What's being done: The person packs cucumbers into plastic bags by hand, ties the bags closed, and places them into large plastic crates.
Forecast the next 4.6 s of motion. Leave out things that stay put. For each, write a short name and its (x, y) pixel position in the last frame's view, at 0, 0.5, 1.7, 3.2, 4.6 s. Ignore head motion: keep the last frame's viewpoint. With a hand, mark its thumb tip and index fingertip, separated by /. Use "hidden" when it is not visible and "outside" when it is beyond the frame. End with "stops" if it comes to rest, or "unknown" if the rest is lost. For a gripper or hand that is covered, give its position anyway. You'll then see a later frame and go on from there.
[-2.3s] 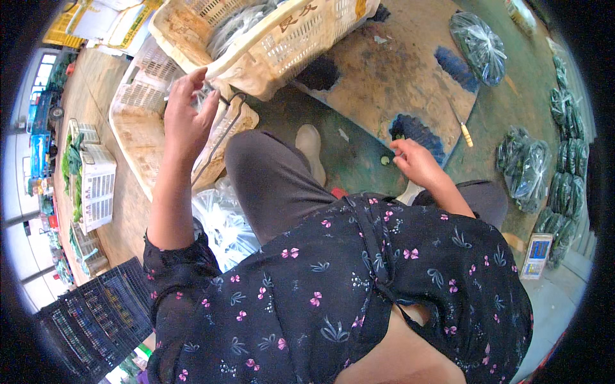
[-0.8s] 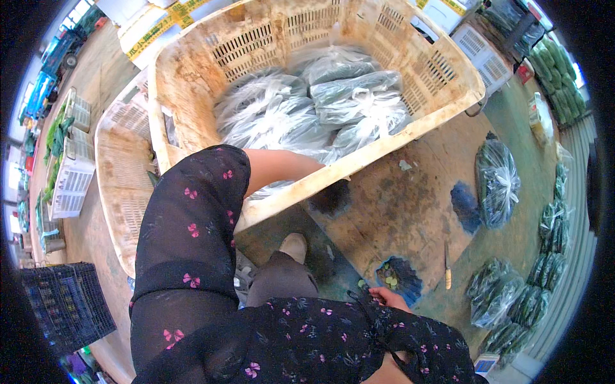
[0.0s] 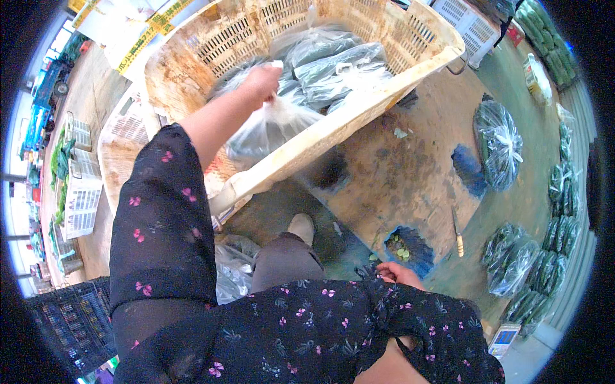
white plastic bag of cucumbers: (272, 130) (223, 71) (279, 343) (285, 338) outside
right hand: (381, 279)/(380, 268) (385, 276)/(388, 259) (306, 338)/(306, 327) (288, 297)/(286, 293) outside/(310, 373)

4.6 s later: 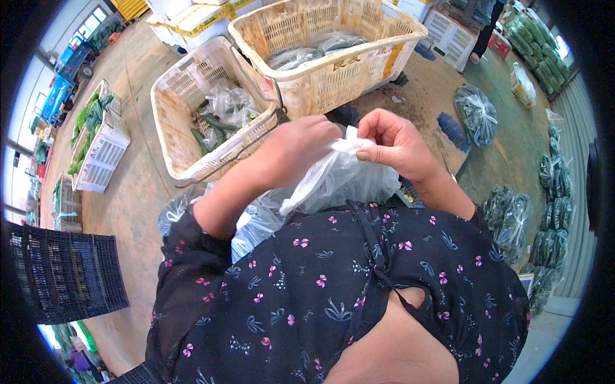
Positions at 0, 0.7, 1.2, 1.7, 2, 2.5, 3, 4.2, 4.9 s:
white plastic bag of cucumbers: (341, 180) (317, 146) (294, 187) (287, 196) (281, 193) (314, 194) (324, 190) (303, 187) (295, 176)
left hand: (327, 149)/(331, 136) (204, 94)/(206, 103) (173, 202)/(216, 152) (212, 288)/(224, 153) (211, 218)/(240, 134) (236, 305)/(263, 179) (231, 314)/(260, 155) (198, 322)/(250, 175) (231, 281)/(252, 146)
right hand: (359, 157)/(359, 138) (407, 129)/(408, 117) (490, 208)/(496, 191) (503, 251)/(501, 210) (467, 178)/(466, 153) (395, 218)/(399, 195) (385, 207)/(378, 192) (351, 184)/(346, 166) (335, 179)/(329, 144)

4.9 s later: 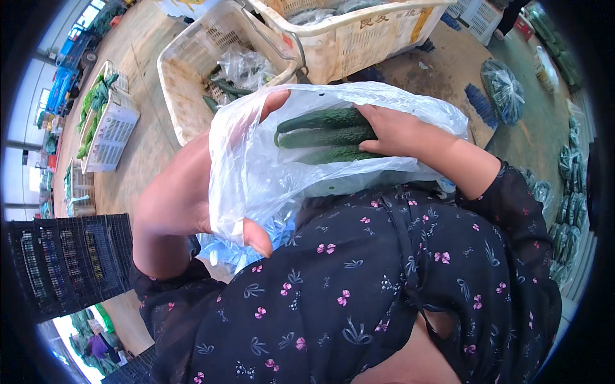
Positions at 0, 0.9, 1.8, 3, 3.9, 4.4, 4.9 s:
white plastic bag of cucumbers: (327, 139) (348, 106) (356, 112) (351, 117) (364, 120) (358, 124) (356, 119)
left hand: (254, 273)/(280, 99) (272, 218)/(275, 63) unknown
right hand: (367, 145)/(360, 106) (406, 117)/(407, 87) (455, 166)/(446, 96) (418, 149)/(407, 101) (434, 151)/(432, 140) (415, 163)/(415, 150) (408, 111)/(408, 101)

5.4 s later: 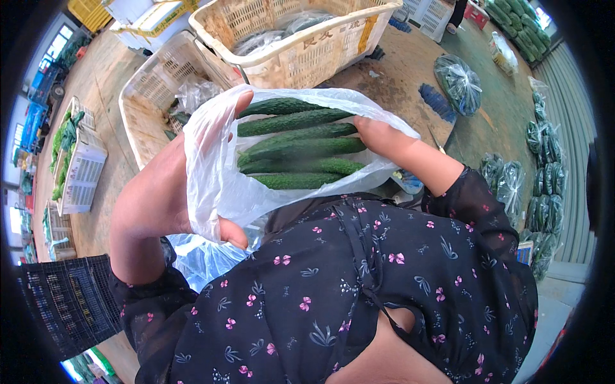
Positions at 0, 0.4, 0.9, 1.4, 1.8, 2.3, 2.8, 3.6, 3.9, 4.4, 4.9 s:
white plastic bag of cucumbers: (300, 146) (294, 147) (316, 143) (491, 205) (396, 264) (381, 202) (372, 182) (337, 169) (287, 167) (253, 184) (290, 187)
left hand: (234, 256)/(246, 101) (226, 216)/(215, 93) (182, 203)/(206, 126) (97, 166)/(92, 103) (275, 193)/(284, 118) (275, 97)/(308, 130) (308, 154)/(325, 145) (265, 209)/(252, 215) (311, 152)/(309, 131) (306, 176)/(314, 175) (279, 158)/(276, 149)
right hand: (359, 130)/(358, 122) (386, 158)/(382, 136) (431, 109)/(425, 91) (565, 190)/(582, 154) (281, 274)/(253, 275) (354, 128)/(360, 115) (300, 105)/(278, 120) (362, 113)/(365, 107) (334, 181)/(331, 147) (314, 196)/(311, 182) (259, 119)/(256, 120)

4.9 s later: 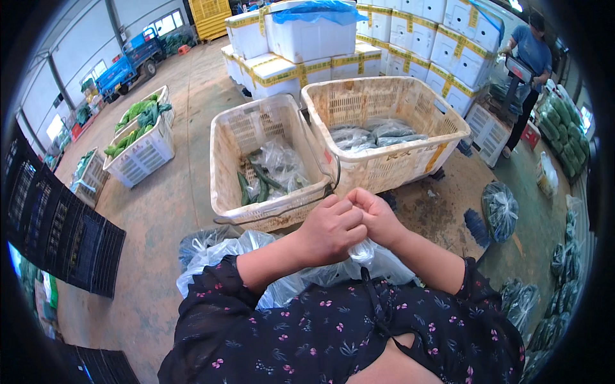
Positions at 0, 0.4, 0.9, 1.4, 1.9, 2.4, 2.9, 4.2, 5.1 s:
white plastic bag of cucumbers: (360, 264) (349, 257) (337, 262) (191, 263) (193, 278) (190, 274) stops
white plastic bag of cucumbers: hidden hidden hidden hidden hidden hidden (357, 145) (353, 177) (359, 162)
left hand: (354, 242)/(356, 236) (335, 270)/(329, 265) (327, 254)/(332, 243) (175, 261)/(172, 254) (223, 283)/(196, 271) (220, 268)/(199, 250) (308, 182)/(304, 154) (353, 180)/(355, 166) (361, 142)/(363, 141)
right hand: (348, 209)/(344, 209) (375, 215)/(375, 211) (376, 255)/(371, 233) (383, 236)/(378, 225) (378, 248)/(372, 237) (391, 250)/(386, 237) (408, 258)/(407, 249) (415, 269)/(412, 264) (412, 270)/(411, 265)

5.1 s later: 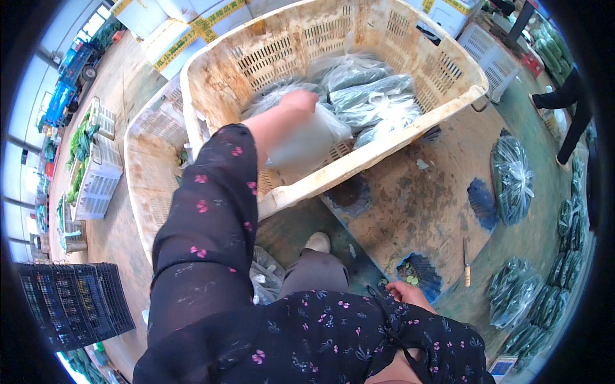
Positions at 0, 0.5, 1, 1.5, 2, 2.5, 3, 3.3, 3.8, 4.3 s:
white plastic bag of cucumbers: (307, 139) (293, 72) (339, 324) (314, 324) (294, 342) (280, 337) (302, 340) (289, 342) (292, 348) (301, 338)
left hand: (306, 108)/(310, 104) outside (295, 275)/(307, 253) (295, 338)/(295, 326) (292, 342)/(287, 332) (303, 352)/(299, 350) (307, 362)/(301, 360) (303, 359)/(299, 356) (306, 364)/(303, 361) (293, 381)/(293, 383)
right hand: (389, 298)/(389, 289) (393, 296)/(395, 284) (401, 350)/(373, 313) (371, 325)/(364, 307) (312, 352)/(313, 347) (319, 353)/(317, 352) (336, 336)/(335, 333) (323, 348)/(321, 344) (324, 355)/(318, 351) (368, 307)/(369, 301)

